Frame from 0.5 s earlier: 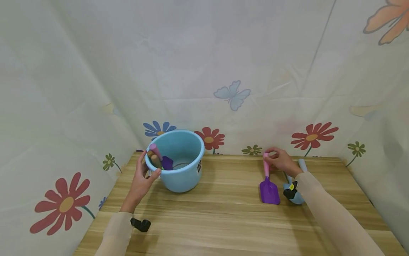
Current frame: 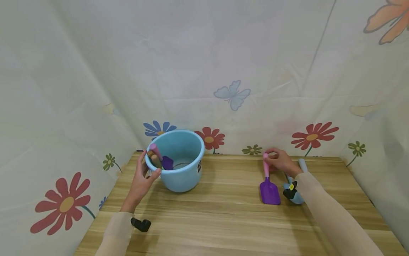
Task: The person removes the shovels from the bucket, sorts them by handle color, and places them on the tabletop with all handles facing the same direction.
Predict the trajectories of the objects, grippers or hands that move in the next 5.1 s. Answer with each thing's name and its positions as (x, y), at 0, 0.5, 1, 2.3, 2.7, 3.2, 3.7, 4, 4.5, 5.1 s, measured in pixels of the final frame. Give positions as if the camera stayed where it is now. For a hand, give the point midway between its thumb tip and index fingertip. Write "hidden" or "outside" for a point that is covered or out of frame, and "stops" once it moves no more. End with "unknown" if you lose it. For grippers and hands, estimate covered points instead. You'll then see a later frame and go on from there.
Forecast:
right hand: (258, 155) (258, 158) (259, 160) (260, 159) (261, 157) (260, 155) (256, 151) (252, 150) (245, 147) (235, 142)

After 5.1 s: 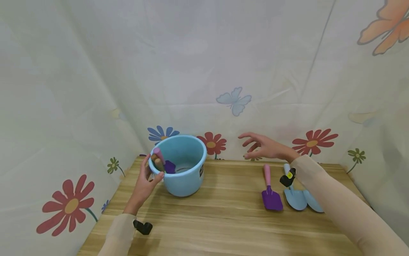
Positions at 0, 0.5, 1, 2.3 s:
right hand: (237, 147) (229, 142) (219, 138) (190, 133)

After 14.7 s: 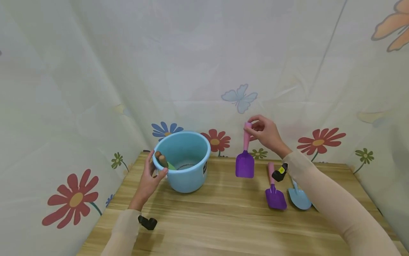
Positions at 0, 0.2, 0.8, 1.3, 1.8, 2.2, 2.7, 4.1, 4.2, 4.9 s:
purple shovel with pink handle: (245, 152) (247, 154) (251, 165) (252, 173) (254, 177) (255, 177) (255, 180) (255, 184) stops
right hand: (241, 127) (242, 130) (245, 140) (246, 148) (248, 151) (250, 153) (250, 156) (250, 161) stops

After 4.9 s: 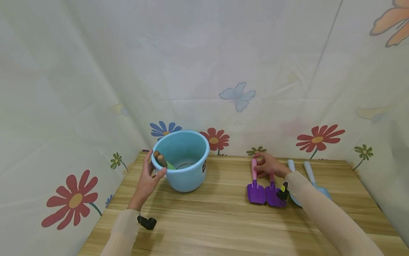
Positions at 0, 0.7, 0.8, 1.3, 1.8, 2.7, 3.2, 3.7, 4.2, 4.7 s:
right hand: (248, 162) (249, 161) (250, 160) (249, 156) (245, 155) (238, 152) (233, 148) (228, 145) (222, 139) (213, 136)

